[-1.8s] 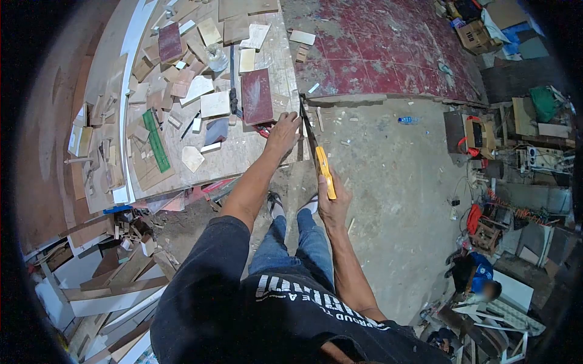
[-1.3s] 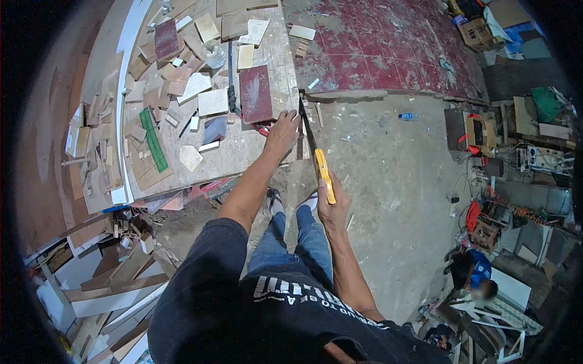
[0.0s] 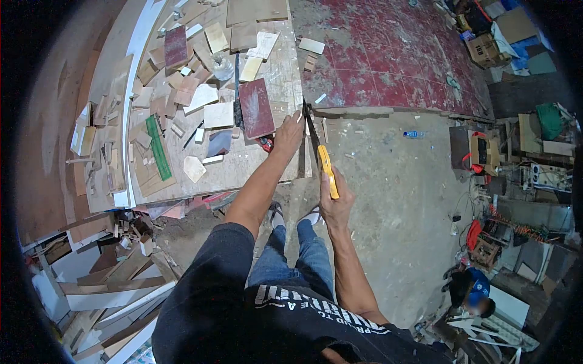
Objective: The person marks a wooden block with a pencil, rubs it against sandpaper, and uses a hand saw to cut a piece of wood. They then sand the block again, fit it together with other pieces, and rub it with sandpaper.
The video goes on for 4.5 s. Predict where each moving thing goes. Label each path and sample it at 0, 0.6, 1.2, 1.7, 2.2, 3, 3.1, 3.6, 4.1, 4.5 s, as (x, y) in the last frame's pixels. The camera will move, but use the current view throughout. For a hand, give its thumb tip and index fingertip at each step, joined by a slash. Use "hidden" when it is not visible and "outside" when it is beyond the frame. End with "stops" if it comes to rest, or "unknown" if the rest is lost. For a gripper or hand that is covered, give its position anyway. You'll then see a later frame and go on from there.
hand saw with yellow handle: (320, 149) (319, 150) (315, 133) (313, 129) (314, 127) (323, 153) (321, 143) (323, 149) (320, 150) (317, 132)
right hand: (325, 176)/(331, 166) (323, 177)/(329, 166) (320, 157)/(326, 149) (318, 149)/(324, 144) (318, 144)/(324, 139) (330, 179)/(338, 168) (326, 165)/(333, 156) (329, 176)/(335, 167) (325, 176)/(331, 166) (322, 148)/(327, 143)

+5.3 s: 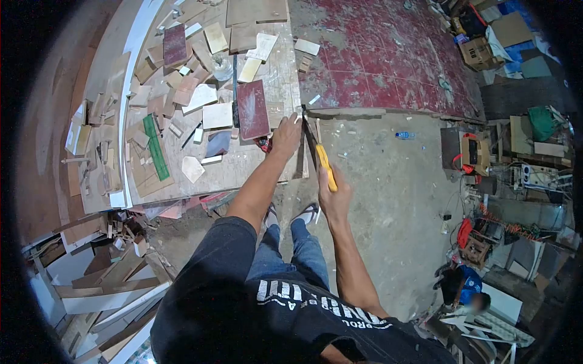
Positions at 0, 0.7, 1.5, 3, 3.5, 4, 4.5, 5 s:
hand saw with yellow handle: (319, 147) (323, 161) (349, 199) (307, 32) (306, 28) (249, 19) (248, 24) (248, 24)
small thin plywood piece: (298, 114) (298, 113) (298, 125) (222, 94) (219, 98) (225, 237) (202, 213) (162, 203)
left hand: (295, 131)/(298, 122) (299, 137)/(298, 120) (297, 128)/(296, 115) (212, 93)/(213, 93) (222, 103)/(206, 99) (223, 237)/(219, 239) (199, 213)/(198, 209) (156, 201)/(155, 194)
right hand: (324, 172)/(328, 166) (328, 188)/(332, 181) (356, 227)/(360, 218) (315, 62)/(313, 50) (314, 63)/(309, 52) (252, 45)/(246, 38) (250, 115)/(254, 94) (225, 158)/(224, 153)

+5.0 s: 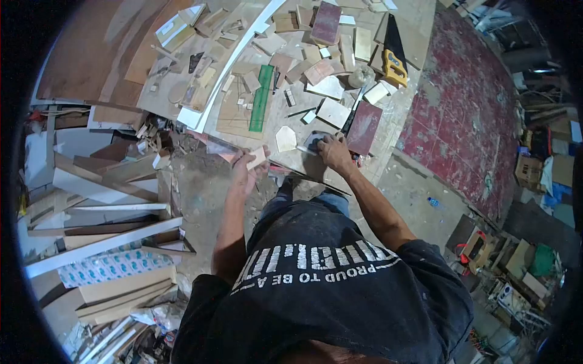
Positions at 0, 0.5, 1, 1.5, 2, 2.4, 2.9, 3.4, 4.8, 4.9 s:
small thin plywood piece: (257, 157) hidden hidden hidden hidden (361, 122) (385, 124) (398, 133) (402, 126) (401, 124)
maroon sandpaper sheet with blue-grey back: (315, 141) (307, 151) (305, 158) (360, 116) (383, 123) (379, 121) (403, 129) (427, 115) (426, 96) (442, 102)
pale rectangular wooden block: (376, 94) (376, 94) (378, 91) (390, 119) (393, 114) (381, 113) (405, 132) (429, 121) (429, 100) (444, 107)
left hand: (253, 153)/(253, 145) (307, 147)/(308, 146) (308, 155)/(303, 155) (364, 114)/(362, 114) (383, 126)/(385, 120) (376, 121)/(376, 117) (390, 126)/(391, 115) (403, 138)/(402, 126) (408, 122)/(413, 115) (406, 118)/(411, 109)
right hand: (322, 150)/(322, 146) (318, 162)/(318, 154) (375, 88)/(386, 94) (403, 117)/(389, 112) (399, 125)/(397, 121) (384, 132)/(386, 123) (413, 139)/(409, 129) (438, 121)/(432, 114) (436, 102)/(437, 91) (456, 110)/(451, 96)

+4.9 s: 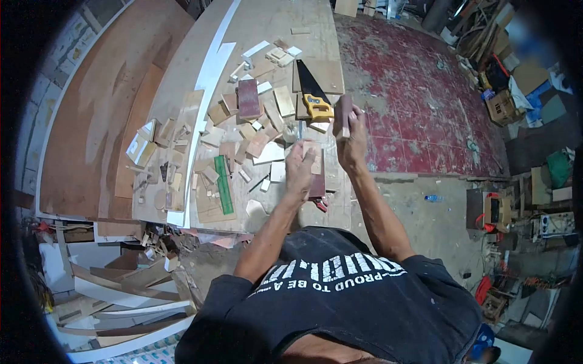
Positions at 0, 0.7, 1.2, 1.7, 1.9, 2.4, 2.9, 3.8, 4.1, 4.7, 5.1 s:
small thin plywood piece: (313, 157) (308, 152) (295, 151) (301, 151) (302, 153) (288, 144) (299, 151) (313, 155) (299, 146) stops
maroon sandpaper sheet with blue-grey back: (343, 115) (325, 133) (318, 151) (335, 157) (322, 137) (338, 162) (324, 119) (322, 126) (343, 148) (310, 126) (317, 129)
pale rectangular wooden block: (344, 118) (327, 135) (320, 152) (337, 159) (322, 139) (339, 165) (332, 117) (323, 129) (344, 152) (316, 122) (320, 132)
left hand: (314, 149)/(315, 140) (313, 147)/(308, 137) (307, 149)/(305, 146) (307, 146)/(306, 143) (312, 150)/(312, 147) (297, 142)/(294, 138) (302, 154)/(302, 146) (316, 150)/(315, 139) (303, 140)/(302, 129) (299, 147)/(305, 134) (297, 145)/(299, 135)
right hand: (354, 113)/(347, 104) (335, 134)/(326, 121) (322, 149)/(318, 135) (340, 160)/(336, 145) (330, 144)/(322, 130) (347, 163)/(340, 149) (323, 130)/(328, 111) (327, 139)/(322, 125) (340, 156)/(341, 136) (311, 132)/(315, 113) (323, 128)/(317, 117)

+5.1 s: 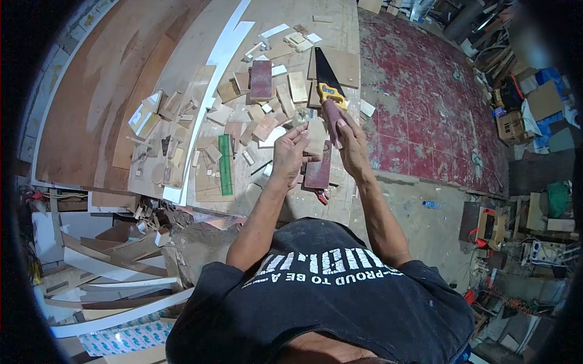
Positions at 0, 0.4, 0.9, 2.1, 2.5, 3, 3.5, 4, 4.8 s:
small thin plywood piece: (315, 137) (317, 146) (287, 150) (269, 218) (298, 231) (289, 218) (269, 229) (335, 220) (349, 216)
maroon sandpaper sheet with blue-grey back: (332, 121) (332, 128) (304, 186) (284, 196) stops
pale rectangular wooden block: (334, 125) (332, 131) (299, 182) (288, 190) stops
hacksaw blade with black wrapped grip: (314, 120) (314, 120) (314, 120) (314, 120) (314, 120) (314, 116) (304, 128) (371, 228) (385, 243)
left hand: (311, 135)/(313, 125) (323, 147)/(321, 136) (288, 151)/(291, 140) (268, 217)/(265, 210) (296, 232)/(294, 227) (288, 219)/(285, 213) (268, 230)/(266, 225) (333, 219)/(335, 213) (345, 219)/(351, 211)
right hand: (340, 121)/(334, 108) (338, 133)/(332, 118) (300, 191)/(303, 178) (331, 113)/(332, 100) (327, 112)/(327, 96) (304, 139)/(313, 136) (305, 137)/(310, 139) (369, 226)/(365, 220) (358, 238)/(358, 232)

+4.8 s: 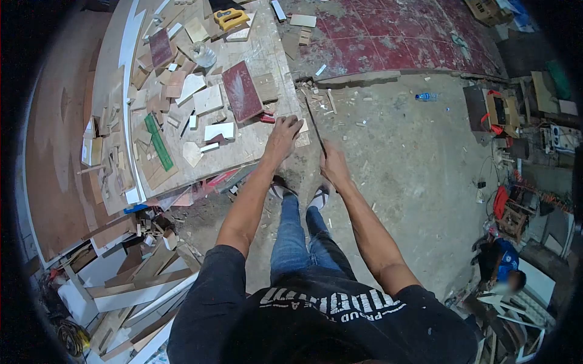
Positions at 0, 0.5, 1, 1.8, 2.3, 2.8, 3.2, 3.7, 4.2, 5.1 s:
hacksaw blade with black wrapped grip: (318, 135) (313, 138) (308, 129) (303, 123) (302, 122) (307, 132) (301, 119) (309, 137) (307, 127) (305, 127)
right hand: (324, 151)/(323, 143) (319, 153)/(317, 142) (314, 146)/(313, 139) (311, 140)/(311, 134) (309, 140)/(309, 133) (310, 140)/(310, 138) (307, 137)/(307, 132) (313, 147)/(315, 144) (309, 141)/(311, 136) (311, 132)/(311, 132)

